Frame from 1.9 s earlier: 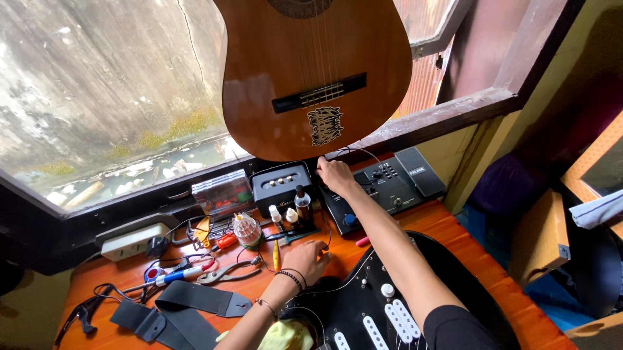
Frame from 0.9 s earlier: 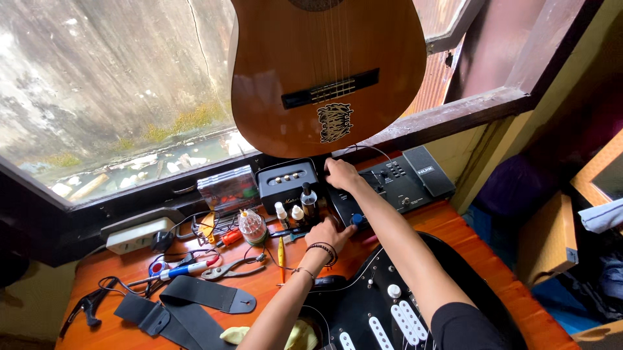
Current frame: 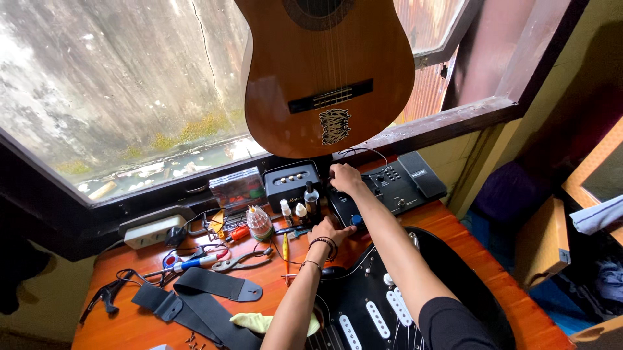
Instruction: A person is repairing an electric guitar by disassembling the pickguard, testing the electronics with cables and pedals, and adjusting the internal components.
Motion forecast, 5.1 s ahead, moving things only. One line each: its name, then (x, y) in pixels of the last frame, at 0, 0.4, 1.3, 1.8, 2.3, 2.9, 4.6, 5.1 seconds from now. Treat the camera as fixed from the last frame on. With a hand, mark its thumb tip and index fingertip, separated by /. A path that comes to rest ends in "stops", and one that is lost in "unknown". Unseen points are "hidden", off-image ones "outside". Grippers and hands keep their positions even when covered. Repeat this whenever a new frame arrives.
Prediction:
black multi-effects pedal: (387, 192) (394, 198) (392, 196) (391, 196) (391, 195) (390, 197) (395, 205) (391, 196)
thin black cable with plug: (328, 204) (330, 202) (329, 197) (327, 198) (325, 195) (326, 199) (340, 237) (331, 195)
left hand: (357, 228)/(337, 224) (352, 231)/(335, 222) (351, 229)/(334, 218) (351, 229)/(335, 219) (351, 228)/(334, 218) (344, 230)/(325, 218) unknown

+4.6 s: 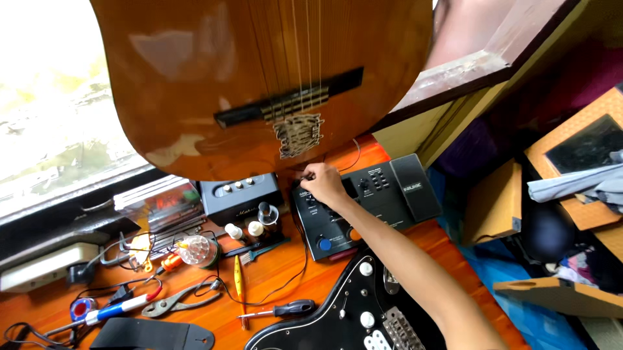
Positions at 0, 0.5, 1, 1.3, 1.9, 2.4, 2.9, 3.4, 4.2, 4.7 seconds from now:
thin black cable with plug: (305, 257) (291, 202) (296, 203) (294, 200) stops
right hand: (300, 182)/(300, 176) (300, 183)/(300, 176) (304, 185)/(308, 184) (301, 184)/(311, 181) (304, 183)/(310, 182) (299, 186)/(304, 184) (298, 192)/(302, 182) (297, 192)/(301, 184) (297, 195)/(302, 187) (298, 196)/(305, 178)

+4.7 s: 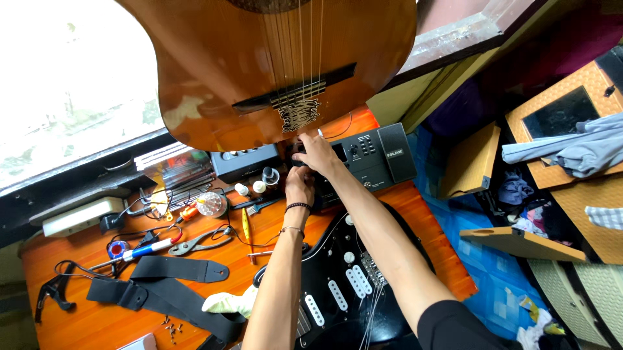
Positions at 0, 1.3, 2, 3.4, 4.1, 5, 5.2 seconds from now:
thin black cable with plug: (288, 160) (306, 224) stops
black pickguard with white pickups and knobs: (336, 285) (336, 285) (336, 285) (339, 286) (339, 287) (341, 307) (342, 302)
left hand: (308, 178)/(314, 172) (313, 200)/(319, 184) (309, 249)/(318, 230) (310, 300)/(286, 271) (289, 294)/(284, 275) (279, 292)/(277, 271) (281, 295)/(279, 274)
right hand: (294, 158)/(299, 141) (404, 188)/(421, 168) (409, 211)/(427, 189) (353, 241)/(353, 233) (353, 240)/(353, 233) outside outside

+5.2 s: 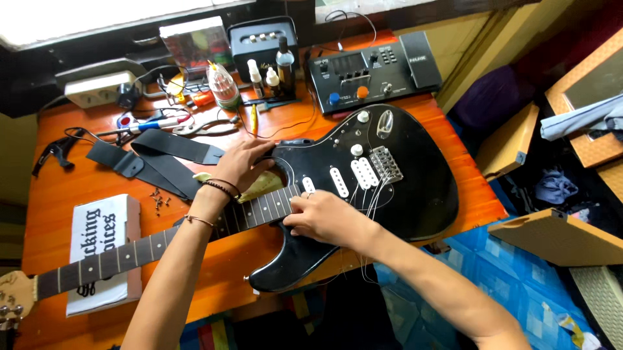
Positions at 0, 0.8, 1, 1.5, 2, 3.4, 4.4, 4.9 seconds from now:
left hand: (274, 164)/(276, 142) (273, 161)/(273, 148) (272, 157)/(274, 146) (269, 155)/(265, 147) (256, 161)/(263, 150) (269, 168)/(268, 151) (269, 158)/(273, 146) (265, 159)/(271, 151)
right hand: (291, 231)/(296, 223) (302, 220)/(308, 211) (304, 216)/(316, 207) (307, 206)/(329, 199) (335, 224)/(342, 210) (397, 203)/(395, 195) (369, 121)/(370, 103) (358, 123)/(361, 119)

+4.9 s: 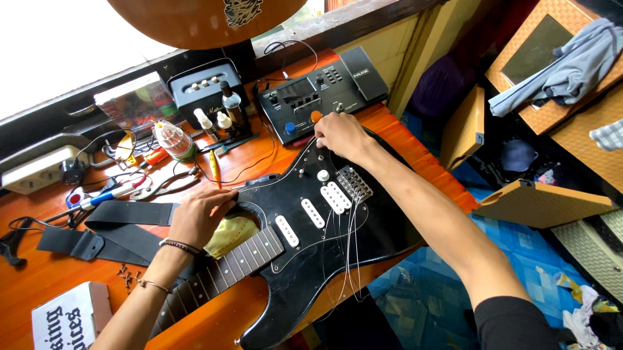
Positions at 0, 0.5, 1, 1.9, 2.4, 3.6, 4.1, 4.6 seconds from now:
left hand: (232, 204)/(237, 194) (234, 203)/(235, 192) (250, 189)/(235, 196) (264, 178)/(257, 186) (268, 177)/(259, 188) stops
right hand: (319, 144)/(321, 140) (318, 141)/(320, 138) (316, 147)/(319, 142) (311, 134)/(313, 127) (348, 137)/(353, 126) (361, 205)/(363, 219) (339, 163)/(349, 172) (319, 165)/(339, 169)

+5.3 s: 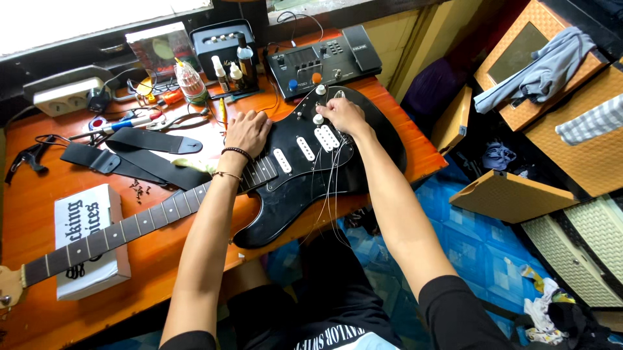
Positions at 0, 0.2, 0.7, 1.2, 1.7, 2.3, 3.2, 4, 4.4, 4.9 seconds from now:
left hand: (273, 121)/(264, 124) (274, 120)/(264, 124) (274, 122)/(266, 124) (274, 121)/(267, 125) (276, 118)/(270, 123) (277, 199)/(262, 184) (305, 172)/(304, 161) (313, 181)/(313, 168) (305, 192)/(310, 171) (293, 208)/(276, 184)
right hand: (315, 109)/(325, 117) (317, 110)/(324, 117) (317, 108)/(324, 114) (318, 107)/(324, 114) (320, 106)/(325, 112) (315, 112)/(324, 117) (314, 109)/(321, 116) (323, 112)/(325, 110) (345, 141)/(353, 160) (337, 149)/(341, 161)

